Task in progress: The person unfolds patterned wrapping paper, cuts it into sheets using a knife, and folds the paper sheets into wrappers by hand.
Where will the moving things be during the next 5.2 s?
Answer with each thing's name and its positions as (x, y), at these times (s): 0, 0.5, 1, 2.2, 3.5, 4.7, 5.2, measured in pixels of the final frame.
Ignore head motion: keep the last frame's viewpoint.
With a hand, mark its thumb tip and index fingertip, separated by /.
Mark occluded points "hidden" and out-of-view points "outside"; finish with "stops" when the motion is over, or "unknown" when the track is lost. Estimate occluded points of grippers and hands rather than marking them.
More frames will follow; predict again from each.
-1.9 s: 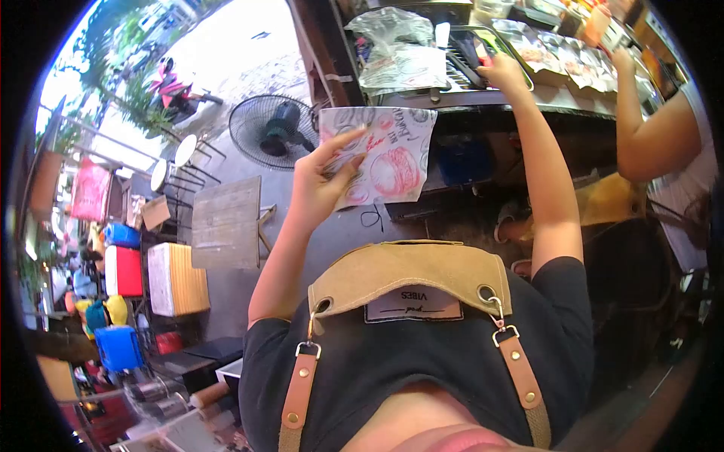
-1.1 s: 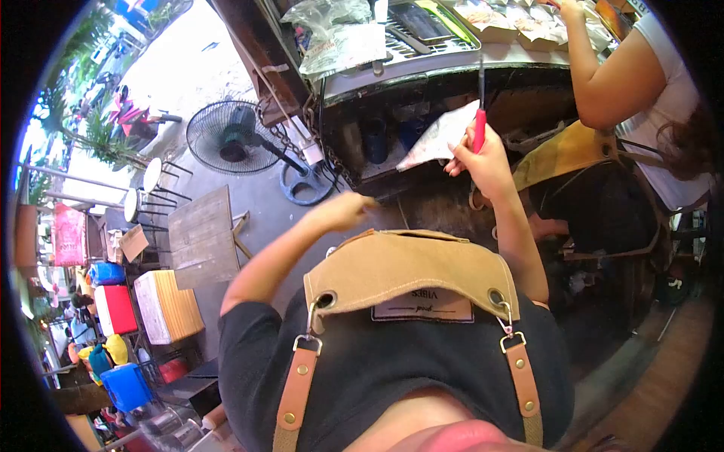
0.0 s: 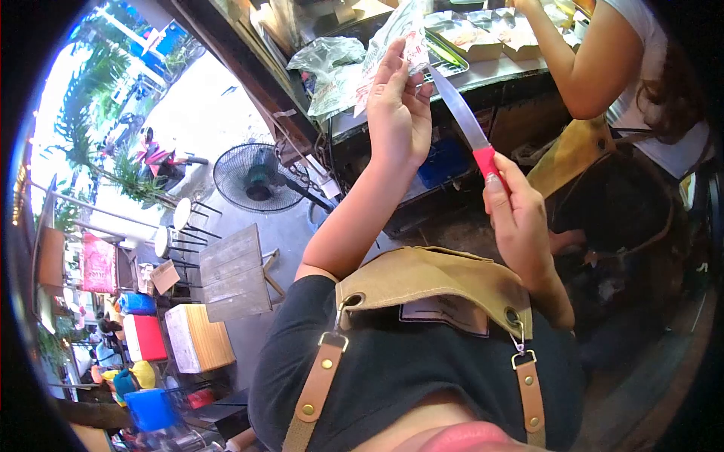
knife with red handle: (472, 133) (475, 110) (474, 75) (490, 53) (540, 95) (457, 7) (415, 16)
patterned wrapping paper sheet: (398, 47) (427, 19) (429, 14) outside outside (342, 26) (312, 47)
left hand: (404, 65)/(401, 44) (420, 40)/(414, 19) (447, 29)/(440, 8) (470, 12)/outside (461, 18)/outside (346, 72)/(321, 16) (283, 103)/(271, 56)
right hand: (489, 182)/(487, 164) (492, 155)/(489, 136) (479, 112)/(486, 95) (489, 92)/(503, 71) (536, 143)/(551, 109) (378, 58)/(419, 38) (329, 91)/(366, 59)

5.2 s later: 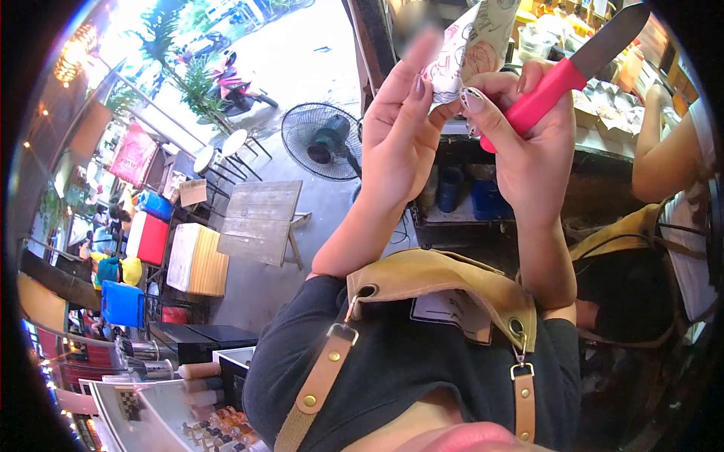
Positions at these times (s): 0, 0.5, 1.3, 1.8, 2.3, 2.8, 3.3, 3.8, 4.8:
knife with red handle: (568, 75) (559, 71) (521, 82) (443, 125) (470, 94) (559, 102) (579, 109) (577, 127) (597, 143)
patterned wrapping paper sheet: (473, 51) (503, 57) (363, 50) (371, 20) (420, 27) (539, 37) (557, 54) (562, 74) (586, 103)
left hand: (428, 85)/(425, 38) (458, 99)/(467, 46) (383, 76)/(365, 35) (364, 65)/(353, 35) (438, 58)/(412, 30) (548, 78)/(529, 42) (550, 90)/(548, 62) (560, 102)/(551, 72) (571, 133)/(565, 97)
right hand: (475, 97)/(513, 87) (493, 85)/(521, 79) (490, 89)/(489, 84) (466, 168)/(440, 162) (470, 129)/(462, 124) (548, 119)/(549, 114) (574, 115)/(575, 117) (570, 131)/(581, 117) (594, 147)/(603, 142)

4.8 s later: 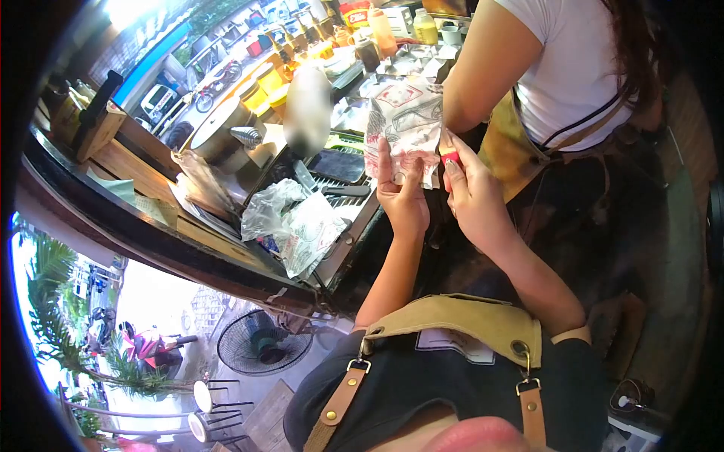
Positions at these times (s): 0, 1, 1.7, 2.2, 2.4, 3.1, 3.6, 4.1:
knife with red handle: (448, 151) (469, 233) (479, 215) (433, 153) (371, 118) (393, 105) (453, 199) (354, 313)
patterned wrapping paper sheet: (405, 127) (439, 250) (446, 255) (379, 207) (339, 200) (364, 192) (324, 246) (291, 368)
left hand: (422, 167)/(386, 141) (435, 233)/(439, 210) (455, 240)/(455, 227) (341, 183)/(334, 178) (305, 198)/(300, 195) (366, 218)/(269, 194) (317, 273)/(289, 254) (288, 371)/(248, 365)
right hand: (452, 160)/(449, 142) (487, 249)/(467, 225) (501, 232)/(490, 206) (417, 189)/(428, 174) (364, 143)/(364, 138) (379, 135)/(377, 126) (425, 254)/(405, 244) (353, 365)/(338, 357)

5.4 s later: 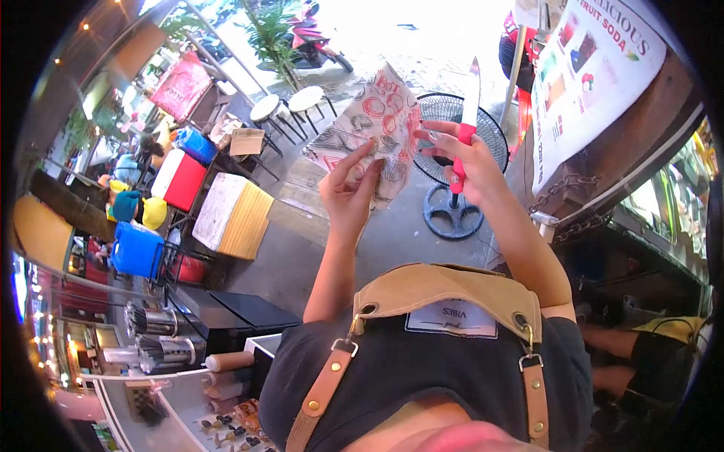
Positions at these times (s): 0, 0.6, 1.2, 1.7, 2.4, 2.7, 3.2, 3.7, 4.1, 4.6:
knife with red handle: (467, 128) (588, 180) (662, 256) (676, 294) (631, 229) (615, 226) (611, 236) (487, 200) (416, 186) (372, 134)
patterned wrapping paper sheet: (371, 133) (427, 73) (586, 101) (619, 147) (557, 118) (540, 131) (532, 165) (366, 151) (321, 130) (329, 110)
left hand: (377, 168)/(365, 144) (409, 104)/(382, 66) (569, 132)/(547, 80) (606, 173)/(589, 119) (534, 172)/(511, 117) (501, 186)/(475, 144) (504, 217)/(471, 177) (423, 191)/(419, 176) (354, 138)/(355, 121) (352, 125)/(344, 111)
right hand: (438, 136)/(429, 129) (566, 196)/(551, 177) (655, 286)/(636, 278) (669, 318)/(654, 314) (631, 243)/(613, 226) (630, 205)/(598, 204) (615, 217)/(596, 214) (404, 148)/(406, 150) (373, 135)/(375, 145) (377, 147)/(375, 152)

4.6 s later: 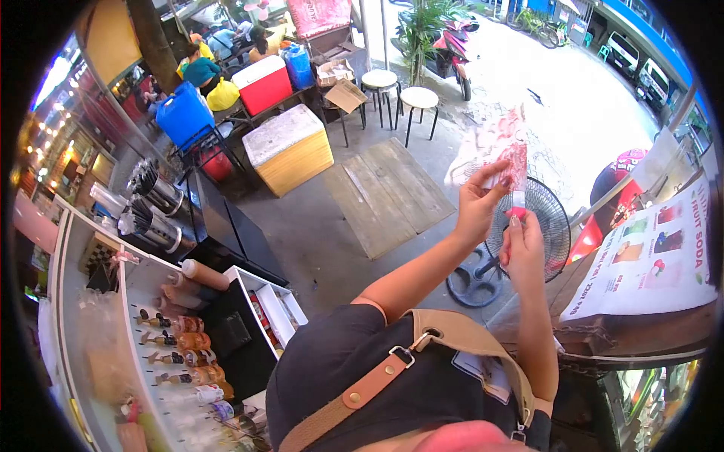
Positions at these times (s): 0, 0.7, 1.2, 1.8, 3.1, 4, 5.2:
knife with red handle: (517, 203) (611, 297) hidden hidden outside outside hidden
patterned wrapping paper sheet: (496, 153) (628, 230) hidden hidden outside outside hidden
left hand: (506, 181)/(504, 163) (616, 263)/(622, 231) unknown
right hand: (515, 217)/(507, 218) (598, 319)/(597, 312) outside unknown

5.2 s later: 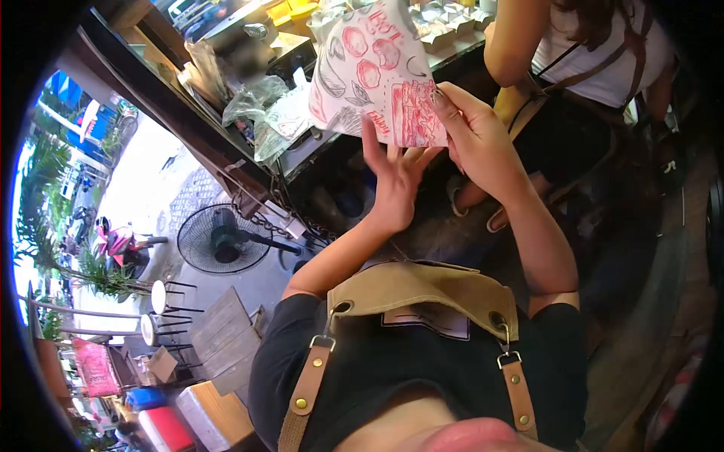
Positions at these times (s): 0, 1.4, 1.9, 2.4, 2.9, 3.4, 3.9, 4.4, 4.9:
knife with red handle: hidden (456, 110) (468, 99) (480, 92) (530, 70) (465, 96) (412, 45) (380, 39) (370, 15)
patterned wrapping paper sheet: (379, 77) (411, 73) (427, 84) (431, 92) (432, 106) (427, 125) (371, 44) (339, 70) hidden
patterned wrapping paper sheet: hidden hidden hidden hidden hidden hidden (286, 108) (276, 73) (305, 82)
left hand: (425, 187)/(373, 129) (430, 93)/(412, 76) (436, 105)/(421, 87) (439, 117)/(425, 97) (439, 129)/(424, 107) (403, 155)/(385, 111) (326, 109)/(321, 91) (238, 64)/(239, 55) (278, 58)/(274, 54)
right hand: (436, 104)/(428, 108) (449, 116)/(445, 124) (461, 105)/(456, 110) (473, 96)/(469, 102) (524, 69)/(512, 66) (450, 123)/(447, 110) (389, 51)/(394, 46) (357, 51)/(373, 52) (348, 42)/(348, 40)

